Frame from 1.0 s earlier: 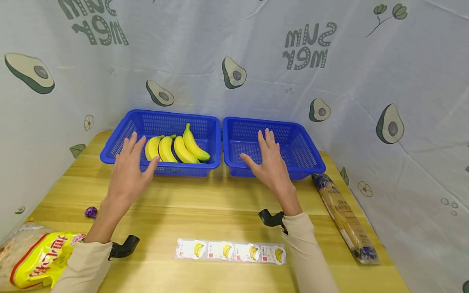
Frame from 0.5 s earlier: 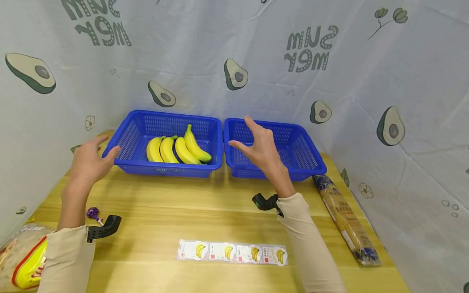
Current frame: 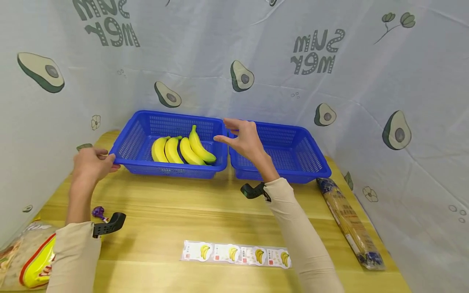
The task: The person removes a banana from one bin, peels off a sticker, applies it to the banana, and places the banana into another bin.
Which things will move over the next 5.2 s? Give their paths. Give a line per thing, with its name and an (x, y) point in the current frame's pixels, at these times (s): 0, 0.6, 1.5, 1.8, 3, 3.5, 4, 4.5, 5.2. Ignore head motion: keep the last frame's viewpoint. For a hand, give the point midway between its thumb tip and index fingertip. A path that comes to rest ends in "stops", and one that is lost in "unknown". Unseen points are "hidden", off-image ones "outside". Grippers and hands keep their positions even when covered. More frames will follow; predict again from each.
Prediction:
yellow banana with green stem: (197, 146) (197, 146) (197, 146) (195, 147) (195, 141) (199, 144) (205, 160) (212, 180) (223, 198)
left hand: (114, 153) (116, 156) (116, 155) (116, 155) (117, 157) (115, 153) (154, 135) (190, 153) (207, 180)
right hand: (226, 129) (210, 133) (205, 140) (205, 145) (208, 136) (213, 137) (222, 151) (231, 171) (245, 195)

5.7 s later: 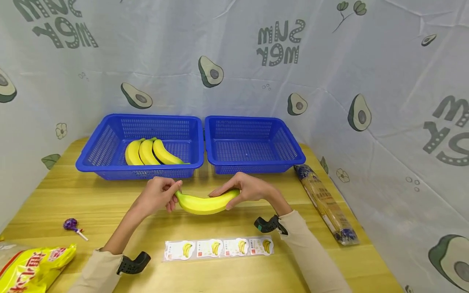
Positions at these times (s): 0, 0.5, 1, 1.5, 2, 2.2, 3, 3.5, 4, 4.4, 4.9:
strip of banana stickers: (218, 248) (218, 248) (218, 248) (218, 248) (218, 248) (218, 248) (218, 248) (218, 248) (224, 250) (222, 249) (208, 225)
white sticker with banana picture: (261, 246) (261, 246) (261, 246) (261, 246) (261, 246) (261, 246) (261, 246) (261, 246) (261, 246) (259, 246) (240, 212)
left hand: (189, 191) (194, 194) (197, 196) (198, 194) (199, 193) (214, 205) (238, 249) (234, 255) (233, 254) (236, 247) (223, 220)

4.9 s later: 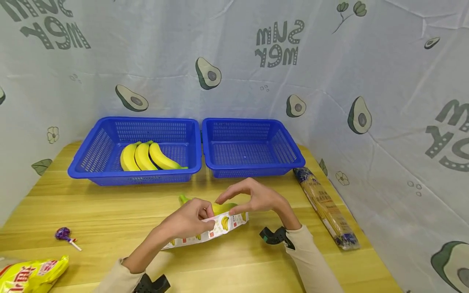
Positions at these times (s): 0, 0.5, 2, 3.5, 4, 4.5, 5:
strip of banana stickers: (206, 231) (201, 213) (196, 214) (194, 246) (199, 255) (199, 249) (199, 249)
white sticker with banana picture: (240, 218) (233, 210) (224, 213) (235, 219) (233, 215) (229, 214) (219, 211)
left hand: (222, 227) (215, 210) (217, 213) (226, 235) (231, 247) (224, 242) (217, 213)
right hand: (232, 209) (230, 208) (233, 212) (246, 215) (244, 211) (240, 209) (231, 207)

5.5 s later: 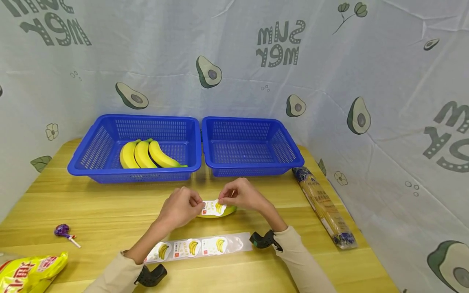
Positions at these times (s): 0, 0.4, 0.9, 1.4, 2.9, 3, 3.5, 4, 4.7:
yellow banana with green stem: (209, 212) (209, 212) (209, 212) (210, 211) (213, 214) (214, 216) (223, 212) (232, 188) (224, 149)
white sticker with banana picture: (213, 208) (211, 208) (211, 211) (210, 211) (216, 217) (216, 217) (225, 213) (233, 192) (223, 150)
left hand: (210, 209) (209, 209) (208, 211) (216, 211) (213, 210) (214, 208) (221, 200) (219, 180) (224, 172)
right hand: (227, 204) (225, 205) (220, 207) (218, 210) (220, 211) (221, 210) (231, 209) (242, 187) (236, 147)

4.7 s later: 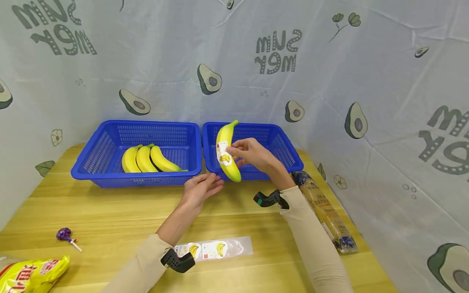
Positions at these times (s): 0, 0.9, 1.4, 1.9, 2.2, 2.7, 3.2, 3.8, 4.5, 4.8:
yellow banana with green stem: (224, 152) (216, 139) (215, 144) (216, 148) (216, 150) (217, 153) stops
white sticker with banana picture: (224, 154) (216, 138) (215, 144) (215, 149) (216, 151) (216, 155) stops
left hand: (224, 176) (219, 171) (219, 171) (220, 171) (220, 172) (220, 172) (221, 172) (220, 173) (209, 180) (191, 179)
right hand: (235, 150) (226, 138) (225, 144) (225, 148) (225, 152) (226, 153) (228, 155) (230, 152) (232, 151) (229, 147)

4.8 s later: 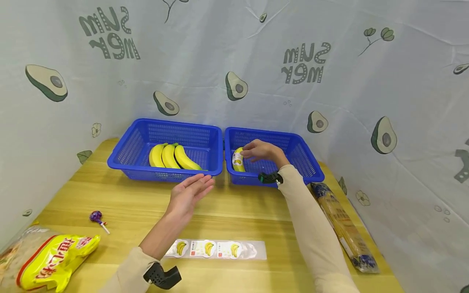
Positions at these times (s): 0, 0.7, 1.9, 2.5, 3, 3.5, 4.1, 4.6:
left hand: (212, 178) (173, 175) (123, 165) (124, 164) (125, 165) (120, 163) stops
right hand: (250, 152) (227, 133) (192, 153) (195, 145) (194, 151) (195, 156) (194, 156) (195, 150)

